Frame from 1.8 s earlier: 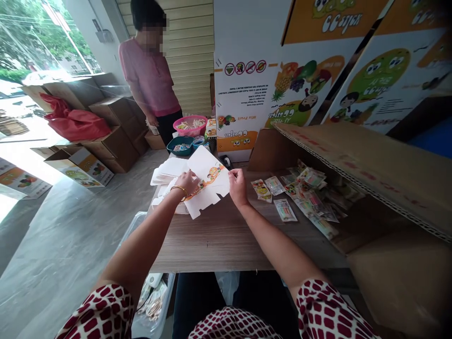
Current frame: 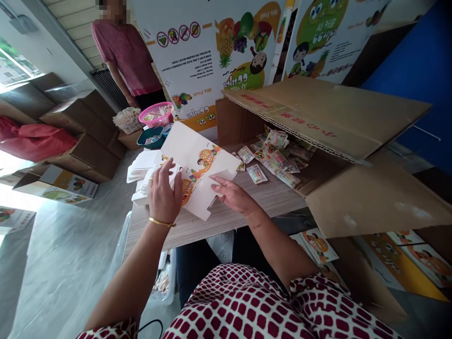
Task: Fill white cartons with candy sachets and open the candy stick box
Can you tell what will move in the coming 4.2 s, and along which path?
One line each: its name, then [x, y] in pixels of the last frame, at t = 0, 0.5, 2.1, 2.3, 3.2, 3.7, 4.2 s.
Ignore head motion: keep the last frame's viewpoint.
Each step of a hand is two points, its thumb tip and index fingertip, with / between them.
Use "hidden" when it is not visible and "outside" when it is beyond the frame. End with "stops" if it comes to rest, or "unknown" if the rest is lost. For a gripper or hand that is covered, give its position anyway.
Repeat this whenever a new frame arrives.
white printed carton: [198, 169] [198, 165] [200, 171] [200, 174] [204, 180] [205, 192] [207, 188]
left hand: [180, 175]/[175, 163] [183, 164]/[179, 156] [181, 173]/[181, 170] [172, 169]/[183, 163] [191, 172]/[187, 164] [194, 176]/[195, 170] [191, 179]/[197, 181]
right hand: [212, 186]/[205, 177] [207, 187]/[200, 180] [211, 172]/[213, 163] [212, 175]/[212, 166] [216, 179]/[217, 169] [209, 188]/[210, 168] [210, 186]/[217, 166]

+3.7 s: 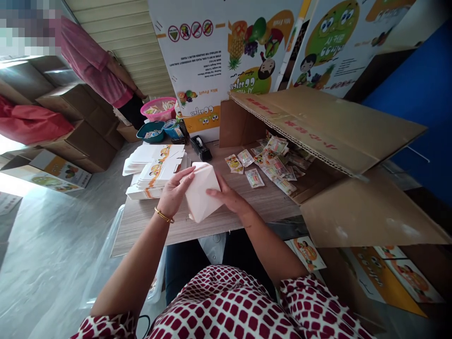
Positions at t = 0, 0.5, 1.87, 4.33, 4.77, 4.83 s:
white printed carton: [203, 191] [205, 187] [166, 197] [162, 202] stops
left hand: [193, 174]/[195, 168] [190, 177]/[195, 179] [171, 215]/[179, 208] unknown
right hand: [207, 187]/[209, 168] [208, 185]/[217, 167] [226, 166]/[226, 163] [212, 192]/[217, 197] [231, 168]/[229, 164] [230, 167]/[229, 161]

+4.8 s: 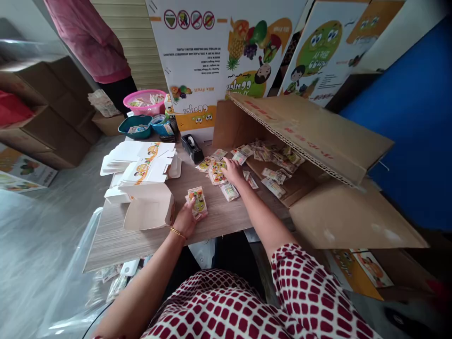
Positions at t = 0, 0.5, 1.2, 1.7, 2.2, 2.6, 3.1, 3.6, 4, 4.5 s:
stack of candy sachets: [197, 201] [199, 196] [200, 196] [216, 206] [211, 203] [211, 200] [212, 202] [213, 203] [213, 199] [214, 199]
left hand: [198, 199]/[199, 196] [201, 194]/[201, 192] [205, 197]/[201, 192] [218, 216]/[221, 212] [214, 207]/[214, 204] [213, 205]/[215, 196] [214, 207]/[216, 204] [213, 205]/[214, 202] [212, 202]/[214, 193] [212, 203]/[214, 192]
right hand: [223, 169]/[222, 163] [207, 190]/[208, 193] [214, 193]/[216, 193] [221, 204]/[216, 202] [220, 172]/[222, 173] [217, 171]/[224, 169] [215, 187]/[213, 191] [228, 175]/[226, 176] [232, 168]/[235, 165] [228, 166]/[219, 159]

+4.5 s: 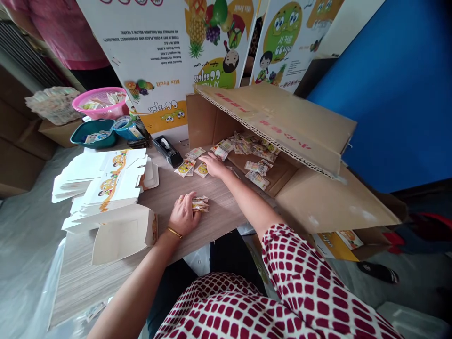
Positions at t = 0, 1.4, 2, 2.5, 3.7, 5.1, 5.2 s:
left hand: [197, 209]/[198, 197] [201, 216]/[200, 209] [200, 215]/[200, 206] [201, 215]/[200, 198] [201, 216]/[201, 202] [200, 210]/[196, 192] [201, 211]/[200, 192]
right hand: [209, 166]/[199, 160] [214, 181]/[210, 178] [221, 158]/[220, 156] [237, 180]/[239, 177] [190, 193]/[186, 193] [198, 193]/[199, 186] [202, 190]/[199, 187]

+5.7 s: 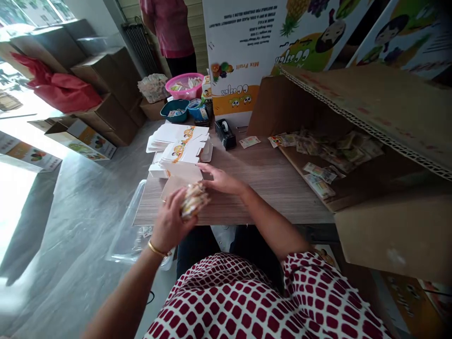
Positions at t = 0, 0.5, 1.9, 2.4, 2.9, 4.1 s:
white printed carton: [181, 182] [191, 187] [193, 182] stops
stack of candy sachets: [194, 201] hidden [195, 188] stops
right hand: [200, 180]/[196, 166] [207, 183]/[203, 181] [300, 128]/[308, 126] [263, 155]/[261, 151] [275, 159]/[270, 162] [262, 168]/[263, 169]

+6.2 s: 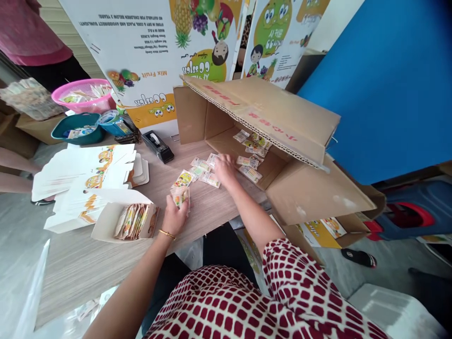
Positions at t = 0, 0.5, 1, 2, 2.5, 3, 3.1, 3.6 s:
stack of candy sachets: [180, 196] [197, 202] stops
yellow candy sachet: [184, 179] [184, 179] [184, 179] [184, 179] [184, 179] [184, 179] [184, 179] [171, 186]
left hand: [189, 200]/[182, 194] [198, 206]/[196, 201] [196, 207]/[197, 203] [194, 207]/[196, 198] [195, 210]/[197, 203] [193, 208]/[194, 203] [193, 208]/[195, 203] [193, 213]/[194, 200]
right hand: [216, 165]/[212, 161] [218, 165]/[217, 163] [220, 168]/[220, 169] [205, 179]/[207, 175] [194, 185]/[189, 187] [201, 173]/[201, 174] [194, 188]/[195, 191] [178, 186]/[176, 182]

